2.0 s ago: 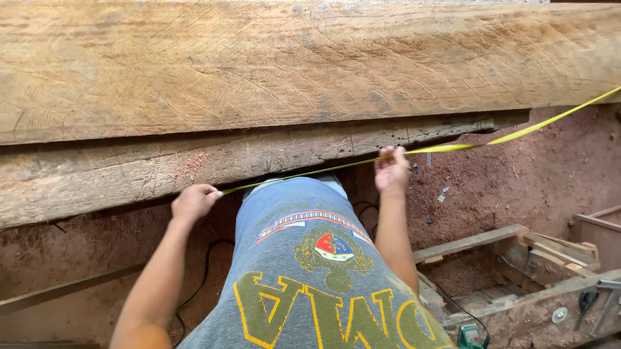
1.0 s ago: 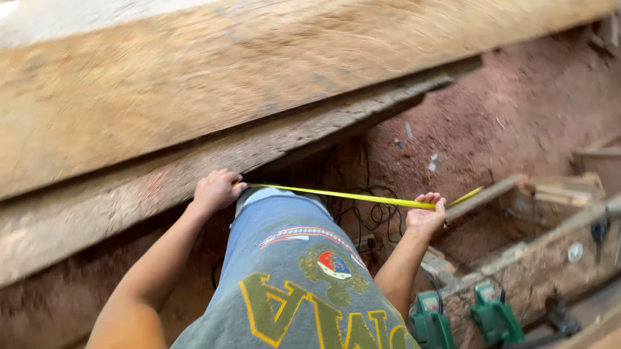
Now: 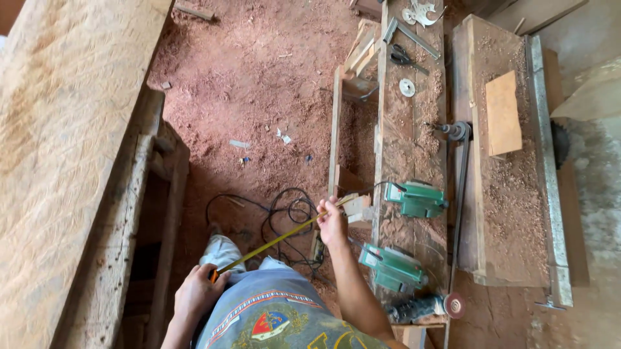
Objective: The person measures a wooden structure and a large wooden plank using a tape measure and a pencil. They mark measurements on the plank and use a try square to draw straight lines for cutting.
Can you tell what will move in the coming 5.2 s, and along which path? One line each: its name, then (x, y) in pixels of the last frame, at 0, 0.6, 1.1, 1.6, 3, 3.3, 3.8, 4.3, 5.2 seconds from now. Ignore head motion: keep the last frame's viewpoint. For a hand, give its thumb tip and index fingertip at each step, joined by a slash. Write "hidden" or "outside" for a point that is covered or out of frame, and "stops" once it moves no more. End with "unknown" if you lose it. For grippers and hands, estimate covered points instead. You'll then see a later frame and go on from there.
yellow tape measure with orange and green case: (213, 276) (229, 152) hidden hidden (238, 262) (231, 299) outside outside hidden
metal try square: (411, 35) (411, 35) (411, 35) (411, 35) (195, 324) outside outside outside outside
gray marking pen: hidden hidden hidden hidden (216, 246) (195, 298) outside outside outside
left hand: (228, 274)/(215, 269) (240, 162)/(232, 138) (235, 141)/(229, 144) (271, 153)/(264, 163) (243, 245)/(227, 249) (229, 283)/(214, 289) outside outside outside
right hand: (328, 203)/(331, 198) (269, 148)/(269, 145) (353, 104)/(355, 104) (382, 44)/(391, 40) (225, 256)/(209, 262) (210, 304)/(192, 312) outside outside outside

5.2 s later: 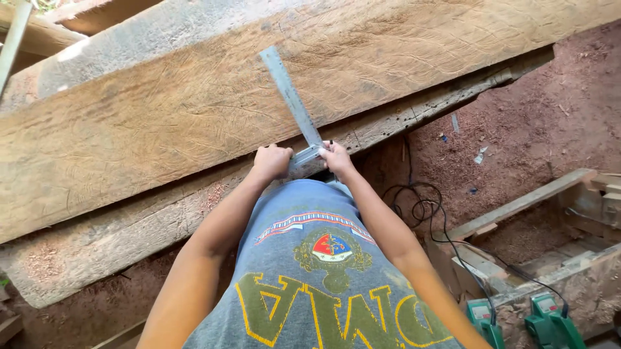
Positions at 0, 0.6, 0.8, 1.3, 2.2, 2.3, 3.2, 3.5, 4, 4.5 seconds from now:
metal try square: (296, 107) (299, 90) (297, 89) (300, 87) (300, 85) stops
gray marking pen: (330, 143) (327, 134) (326, 134) (326, 133) (325, 131) (328, 128) (303, 38) (300, 36) (334, 131) (319, 126)
left hand: (283, 167)/(286, 161) (297, 144)/(310, 112) (297, 138)/(310, 111) (296, 142)/(311, 109) (295, 142)/(312, 110) (295, 143)/(312, 110) (294, 136)/(308, 105) stops
right hand: (317, 150)/(314, 147) (317, 134)/(314, 129) (317, 136)/(315, 129) (317, 134)/(315, 126) (318, 132)/(316, 124) (321, 131)/(326, 126) (300, 37)/(299, 29) (293, 32)/(293, 25) (330, 131)/(330, 131) (313, 127)/(324, 128)

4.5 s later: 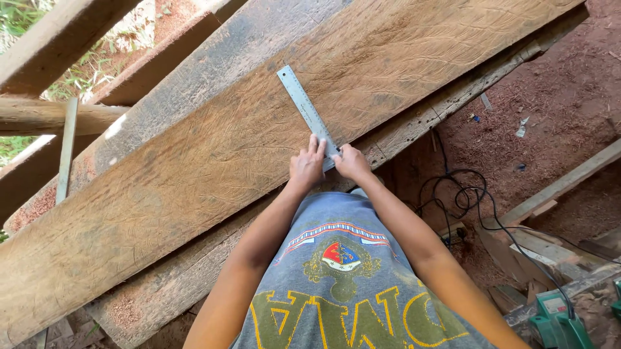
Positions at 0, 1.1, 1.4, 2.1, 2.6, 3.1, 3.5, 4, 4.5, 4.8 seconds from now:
metal try square: (311, 117) (289, 108) (302, 105) stops
left hand: (318, 170)/(321, 138) (292, 159)/(285, 151) (314, 157)/(304, 146) (302, 120)/(283, 75) (302, 120)/(282, 74) (303, 120)/(283, 74) (301, 121)/(282, 76) (303, 124)/(282, 78) stops
right hand: (333, 155)/(343, 152) (333, 156)/(334, 153) (327, 151)/(334, 133) (309, 155)/(300, 147) stops

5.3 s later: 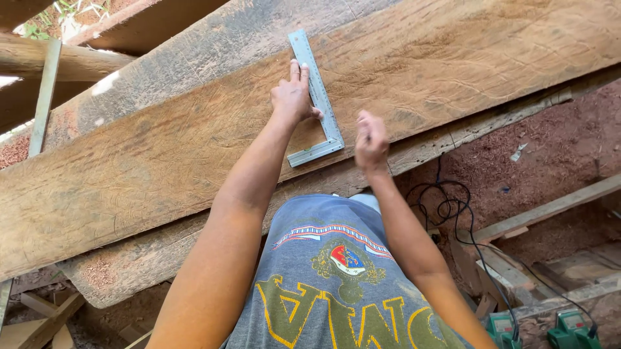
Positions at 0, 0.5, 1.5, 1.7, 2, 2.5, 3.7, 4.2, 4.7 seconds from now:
yellow tape measure with orange and green case: hidden hidden (280, 137) (261, 184) hidden hidden hidden (510, 163) (605, 115)
metal try square: (320, 100) (319, 101) (318, 98) (310, 103) (290, 110) stops
gray marking pen: (342, 105) (331, 50) (356, 154) (347, 152) (352, 168) hidden hidden hidden hidden
left hand: (321, 120)/(302, 62) (318, 118)/(300, 61) (295, 137)/(278, 112) (275, 176)/(258, 163) (220, 191)/(217, 195) (212, 188)/(204, 202) (441, 159)/(422, 133) (533, 141)/(515, 154) outside
right hand: (363, 120)/(359, 116) (325, 48)/(324, 40) (324, 156)/(316, 142) (312, 162)/(305, 154) (309, 168)/(310, 160) (395, 198)/(398, 192) (525, 280)/(523, 274) (582, 241)/(580, 237) (605, 211)/(598, 211)

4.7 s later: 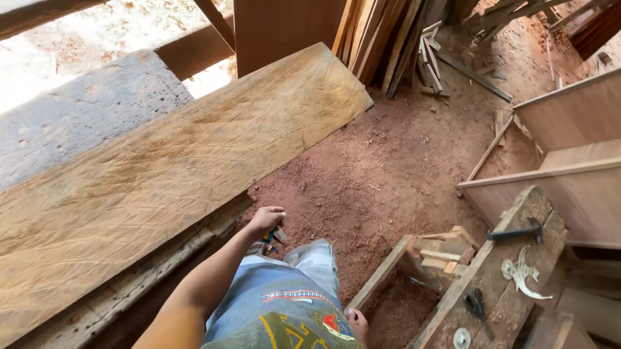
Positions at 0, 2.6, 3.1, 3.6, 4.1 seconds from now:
yellow tape measure with orange and green case: (270, 236) (381, 98) (418, 80) (409, 133) (413, 201)
left hand: (286, 214)/(289, 214) (366, 91)/(364, 106) (407, 61)/(400, 75) (391, 128)/(392, 129) (397, 201)/(401, 201)

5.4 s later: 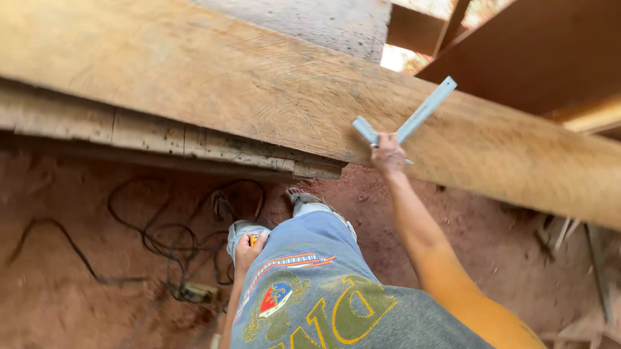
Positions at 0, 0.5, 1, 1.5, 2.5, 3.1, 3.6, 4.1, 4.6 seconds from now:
yellow tape measure with orange and green case: (252, 240) (189, 215) (153, 178) (117, 124) (16, 76) (78, 126) (112, 143) (206, 205) (265, 201)
metal try square: (415, 118) (421, 140) stops
gray marking pen: (402, 159) (357, 167) (312, 174) (269, 181) hidden hidden (236, 250) (307, 311) (353, 305)
left hand: (264, 233)/(260, 236) (200, 216)/(191, 182) (168, 177)/(164, 170) (129, 123)/(126, 122) (37, 79)/(34, 76) (94, 126)/(92, 119) (127, 147)/(127, 142) (209, 207)/(210, 201) (270, 205)/(267, 199)
right hand: (371, 146)/(378, 135) (195, 210)/(195, 198) (294, 176)/(297, 166) (285, 151)/(282, 156) (256, 131)/(256, 143) (262, 159)/(257, 161) (274, 247)/(271, 245) (339, 300)/(336, 301) (382, 292)/(377, 293)

